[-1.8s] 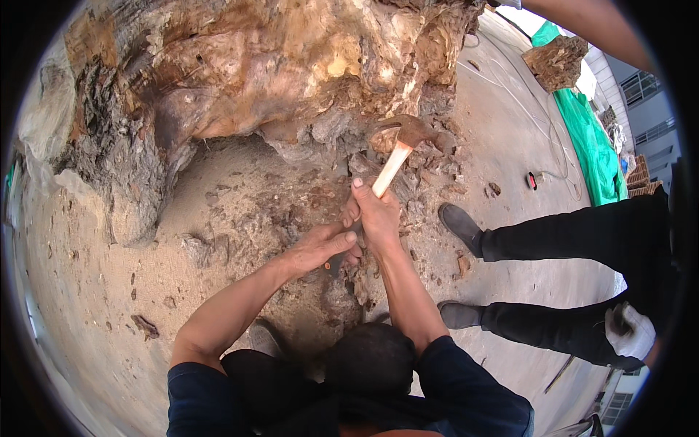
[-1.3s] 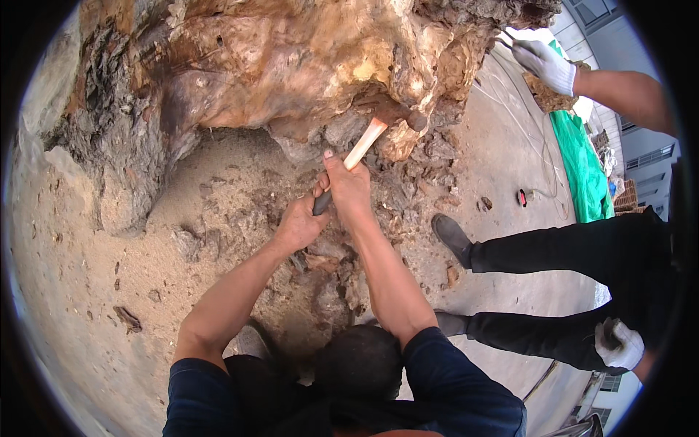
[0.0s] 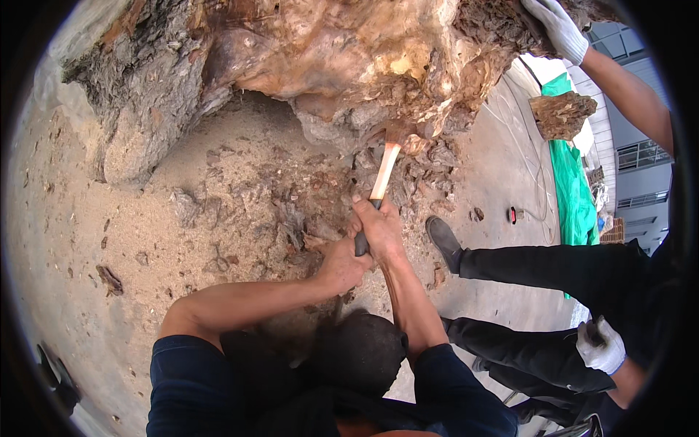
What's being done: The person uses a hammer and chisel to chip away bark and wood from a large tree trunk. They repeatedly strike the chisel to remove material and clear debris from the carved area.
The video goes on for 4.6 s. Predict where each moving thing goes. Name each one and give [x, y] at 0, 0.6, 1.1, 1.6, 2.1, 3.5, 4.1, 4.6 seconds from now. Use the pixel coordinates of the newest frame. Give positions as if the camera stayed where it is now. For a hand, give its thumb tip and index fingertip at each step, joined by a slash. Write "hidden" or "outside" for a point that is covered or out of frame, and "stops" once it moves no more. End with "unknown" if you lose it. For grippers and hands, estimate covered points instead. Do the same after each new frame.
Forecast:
claw hammer with pale handle and black grip: [377, 196] [337, 178] [343, 181] [337, 180] [341, 177] [345, 214] [346, 182] [347, 182]
left hand: [368, 251]/[363, 258] [357, 226]/[357, 216] [342, 228]/[344, 228] [346, 218]/[348, 212] [362, 220]/[360, 205] [353, 262]/[351, 262] [350, 225]/[349, 222] [343, 221]/[342, 219]
right hand: [354, 195]/[359, 200] [323, 182]/[330, 185] [321, 177]/[326, 181] [317, 175]/[321, 178] [327, 172]/[336, 175] [326, 211]/[327, 210] [325, 180]/[327, 182] [323, 175]/[326, 177]

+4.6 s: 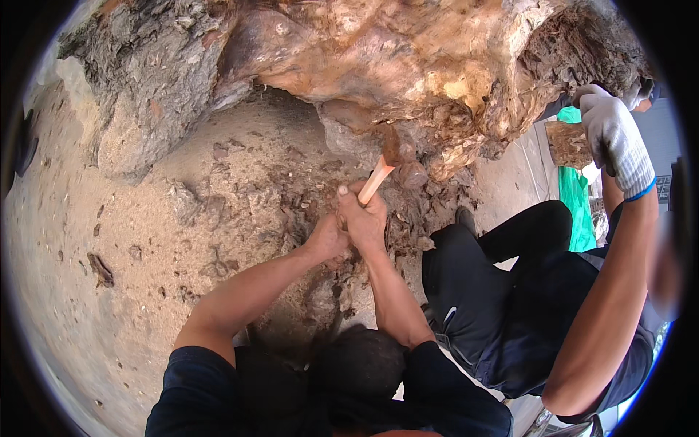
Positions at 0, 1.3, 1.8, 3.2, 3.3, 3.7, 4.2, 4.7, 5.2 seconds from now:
claw hammer with pale handle and black grip: [365, 198] [333, 190] [363, 254] [377, 183] [375, 184] [357, 215] [381, 184] [384, 191] [371, 199]
left hand: [354, 237]/[353, 234] [314, 250]/[302, 238] [362, 158]/[368, 134] [363, 217]/[357, 199] [365, 220]/[359, 204] [362, 271]/[359, 258] [362, 222]/[354, 202] [371, 240]/[363, 219] [361, 241]/[352, 223]
right hand: [341, 189]/[343, 191] [313, 182]/[314, 200] [346, 241]/[345, 260] [360, 164]/[359, 182] [357, 164]/[358, 183] [338, 209]/[343, 223] [361, 164]/[360, 185] [359, 176]/[361, 198] [349, 186]/[352, 207]

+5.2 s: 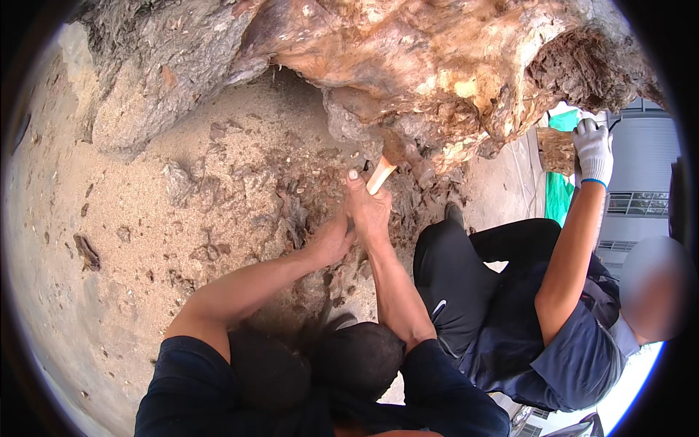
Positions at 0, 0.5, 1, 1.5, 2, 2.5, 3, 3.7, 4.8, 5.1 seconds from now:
claw hammer with pale handle and black grip: [371, 189] [378, 181] [365, 204] [376, 178] [382, 180] [382, 184] [373, 182] [361, 182] [370, 216] [371, 216]
left hand: [357, 230]/[349, 212] [360, 209]/[350, 199] [357, 250]/[347, 235] [359, 216]/[345, 199] [365, 227]/[350, 207] [364, 232]/[356, 219] [360, 227]/[340, 204] [328, 223]/[317, 205] [352, 128]/[330, 100] [312, 140]/[313, 127]
right hand: [353, 175]/[353, 196] [357, 159]/[358, 180] [343, 188]/[345, 207] [355, 159]/[355, 179] [357, 160]/[357, 180] [357, 168]/[359, 189] [351, 164]/[351, 183] [341, 158]/[336, 178] [353, 199]/[354, 220] [356, 199]/[355, 225]

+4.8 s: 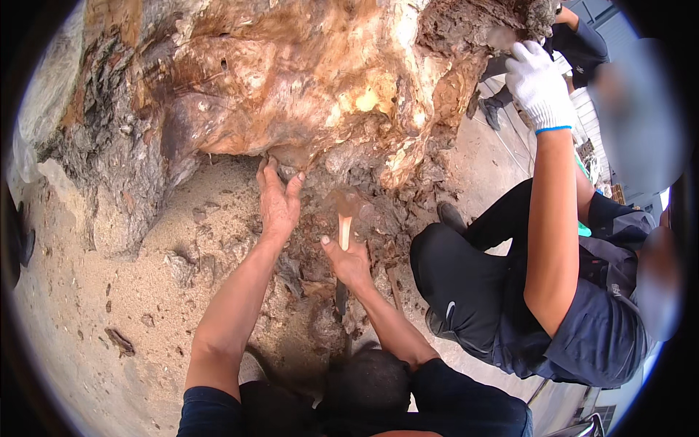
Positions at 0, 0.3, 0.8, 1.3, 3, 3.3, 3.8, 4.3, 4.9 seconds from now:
claw hammer with pale handle and black grip: [344, 247] [342, 247] [344, 248] [349, 251] [303, 231] [326, 244] [303, 223] [187, 136] [145, 104]
left hand: [295, 175]/[269, 158] [265, 199]/[264, 188] [252, 203]/[252, 197] [121, 147]/[111, 113] [319, 224]/[319, 230] [123, 150]/[94, 136] [109, 90]/[92, 82] [106, 137]/[134, 140] [129, 210]/[171, 205]
right hand: [322, 237]/[331, 256] [321, 238]/[331, 261] [323, 242]/[326, 258] [328, 246]/[332, 262] [345, 281]/[350, 265] [317, 268]/[320, 262] [287, 248]/[293, 253] [160, 151]/[168, 167] [123, 91]/[131, 113]

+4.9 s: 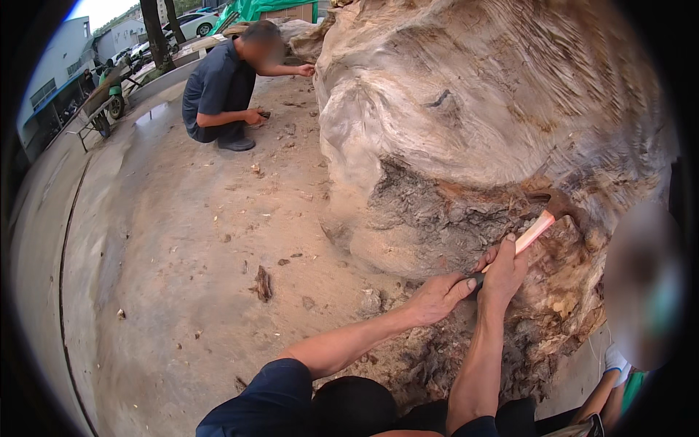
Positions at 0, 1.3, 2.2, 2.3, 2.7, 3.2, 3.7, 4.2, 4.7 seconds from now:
claw hammer with pale handle and black grip: [513, 249] [487, 274] [501, 268] [479, 282] [497, 322] [482, 349] [471, 331] [457, 307] [440, 302]
left hand: [474, 281]/[467, 289] [457, 320]/[442, 316] [463, 309]/[438, 307] [444, 330]/[422, 328] [456, 266]/[456, 244] [431, 214]/[452, 181] [462, 211]/[463, 191] [459, 209]/[457, 188] [461, 204]/[442, 178]
right hand: [512, 235]/[503, 244] [479, 264]/[475, 273] [500, 254]/[491, 262] [469, 271]/[461, 283] [490, 310]/[483, 318] [477, 342]/[473, 349] [475, 317]/[466, 320] [467, 296]/[450, 301] [443, 290]/[432, 292]

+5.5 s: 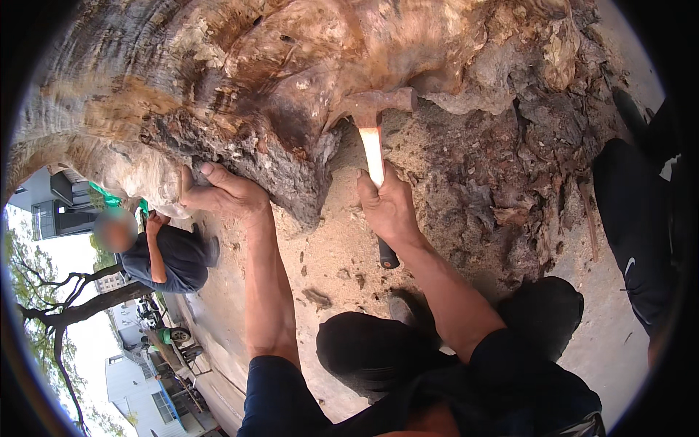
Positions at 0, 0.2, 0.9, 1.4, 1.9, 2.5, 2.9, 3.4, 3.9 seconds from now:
claw hammer with pale handle and black grip: [378, 180] [381, 175] [373, 180] [398, 160] [418, 213] [401, 193] [367, 181] [387, 180] [374, 183]
left hand: [206, 165]/[186, 170] [206, 163]/[189, 169] [208, 165]/[190, 168] [290, 185]/[274, 161] [388, 202]/[384, 189] [336, 185]/[335, 174] [186, 141]/[125, 144] [219, 115]/[137, 126] [207, 116]/[133, 129]
right hand: [358, 182]/[364, 185] [366, 175]/[372, 180] [354, 176]/[355, 180] [387, 161]/[395, 158] [409, 211]/[415, 207] [386, 191]/[386, 203] [346, 174]/[354, 187] [380, 184]/[388, 183] [357, 184]/[360, 192]

